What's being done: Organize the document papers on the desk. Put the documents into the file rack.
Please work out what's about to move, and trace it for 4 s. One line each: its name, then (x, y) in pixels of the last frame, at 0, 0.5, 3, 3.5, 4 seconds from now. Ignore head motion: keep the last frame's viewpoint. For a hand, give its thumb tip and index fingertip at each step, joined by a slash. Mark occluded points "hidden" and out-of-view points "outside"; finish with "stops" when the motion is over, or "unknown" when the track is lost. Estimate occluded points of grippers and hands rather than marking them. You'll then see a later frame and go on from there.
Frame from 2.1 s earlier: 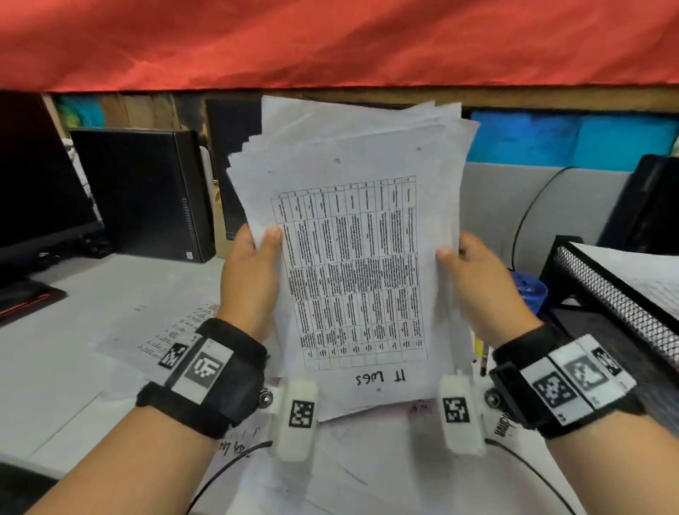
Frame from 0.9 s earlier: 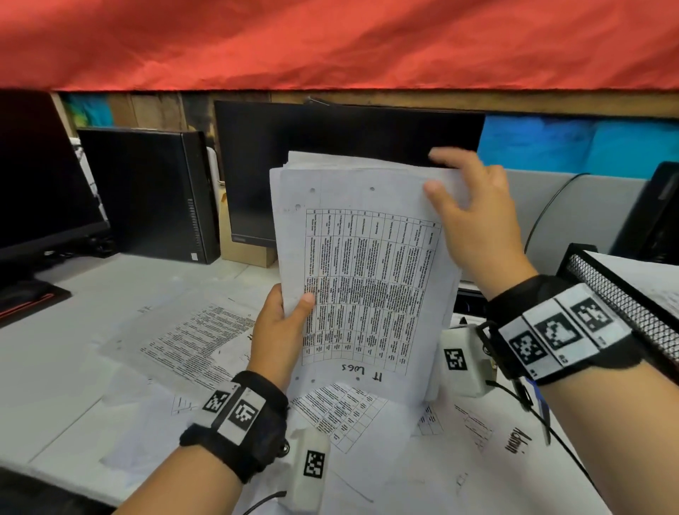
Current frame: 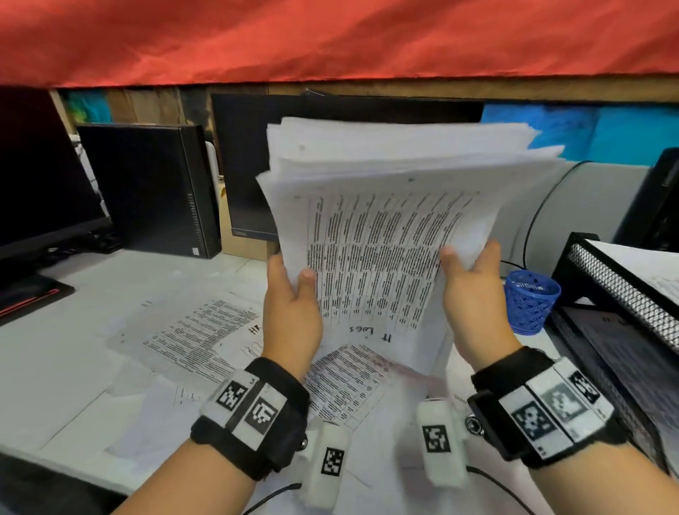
paper stack labelled IT Logs: (380, 258) (379, 273) hidden hidden hidden
left hand: (310, 266)/(309, 248) (318, 289)/(320, 271) unknown
right hand: (446, 245)/(457, 235) (442, 283)/(434, 265) unknown

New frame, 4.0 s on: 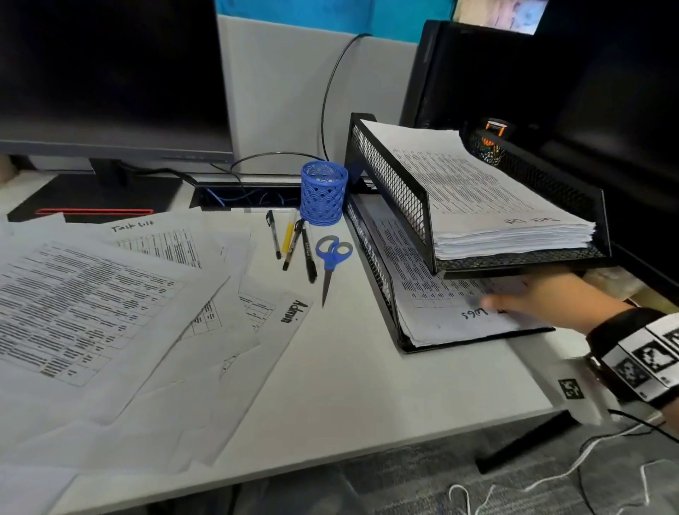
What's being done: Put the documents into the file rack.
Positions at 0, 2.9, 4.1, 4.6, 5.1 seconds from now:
paper stack labelled HR: (72, 308) (54, 214) outside outside outside

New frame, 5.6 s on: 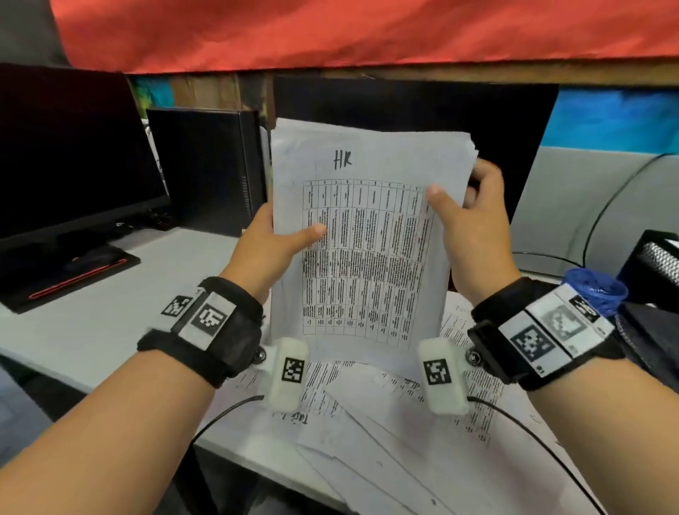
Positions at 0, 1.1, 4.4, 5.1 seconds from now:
left hand: (325, 223)/(302, 200) (323, 260)/(306, 233) unknown
right hand: (431, 186)/(455, 158) (442, 262)/(445, 243) unknown

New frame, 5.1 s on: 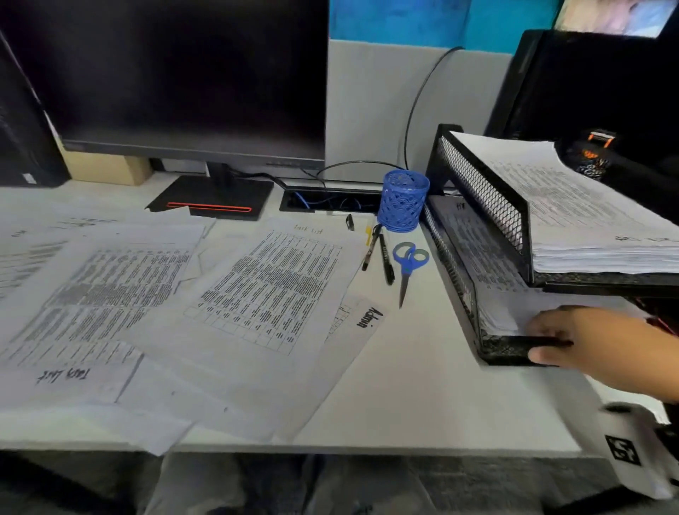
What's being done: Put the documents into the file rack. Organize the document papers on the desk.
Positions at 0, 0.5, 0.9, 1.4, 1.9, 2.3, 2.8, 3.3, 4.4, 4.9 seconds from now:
paper stack with gold Task List heading: (271, 289) (271, 289) (262, 287) (256, 282) (269, 300) (260, 302) (270, 297) (255, 293) (184, 177) (230, 172)
sheets with upside-down black Task List label: (101, 303) (101, 303) (110, 301) (98, 300) (88, 312) (68, 297) (42, 263) (68, 270) (71, 237) hidden
sheet with black Task List heading: (32, 260) (32, 260) (32, 260) (32, 260) (32, 260) outside outside outside outside (47, 182)

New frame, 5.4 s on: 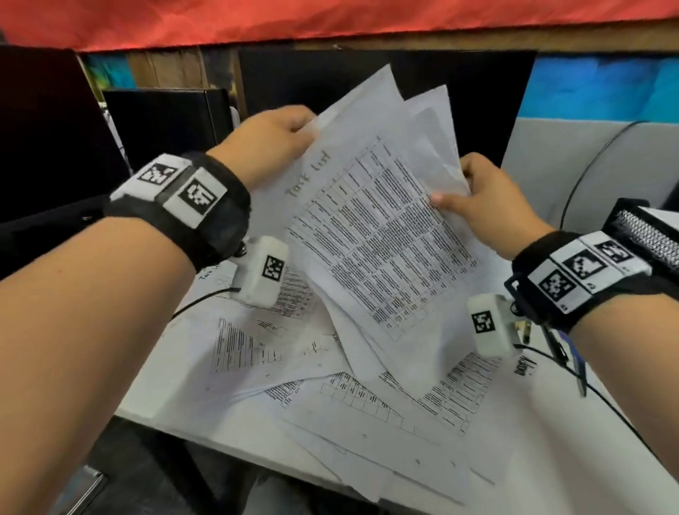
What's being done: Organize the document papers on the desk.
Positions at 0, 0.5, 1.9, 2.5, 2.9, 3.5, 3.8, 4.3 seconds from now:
paper stack with gold Task List heading: (382, 234) (383, 216) (403, 240) (487, 305) (505, 361) (500, 345) (507, 308) (438, 266)
printed sheet labelled Admin: (456, 393) (456, 393) (456, 393) (456, 393) (463, 376) (448, 354) (441, 300) (370, 267)
left hand: (320, 130)/(325, 137) (338, 211)/(323, 178) (335, 221)/(335, 207) (368, 338)/(384, 323) (392, 369)/(405, 360) (416, 322)/(414, 308) (420, 247)/(421, 247) (333, 266)/(331, 269)
right hand: (430, 193)/(441, 175) (456, 204)/(456, 187) (459, 242)/(464, 224) (542, 296)/(536, 295) (561, 352)/(551, 352) (558, 345)/(542, 339) (567, 319)/(550, 310) (489, 292)/(476, 283)

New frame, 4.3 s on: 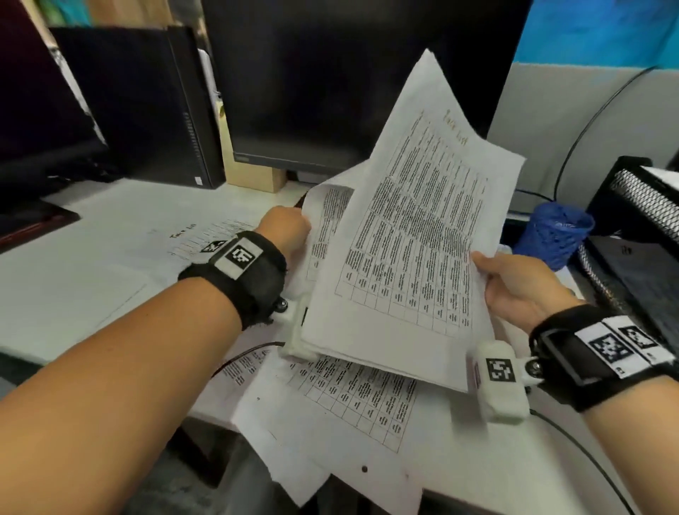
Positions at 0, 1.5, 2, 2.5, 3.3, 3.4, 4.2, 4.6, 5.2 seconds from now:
paper stack with gold Task List heading: (419, 228) (399, 321) (398, 321) (396, 322) (362, 225) (357, 209) (375, 194) (346, 217) (359, 195)
sheet with black Task List heading: (202, 239) (202, 239) (221, 240) (239, 240) (216, 213) (223, 204) (253, 212) (262, 168) hidden
printed sheet labelled Admin: (324, 223) (333, 241) (331, 239) (328, 237) (276, 59) (265, 49) hidden hidden hidden
left hand: (306, 227)/(306, 231) (188, 259)/(177, 267) unknown
right hand: (471, 257)/(458, 247) (431, 312)/(453, 309) unknown

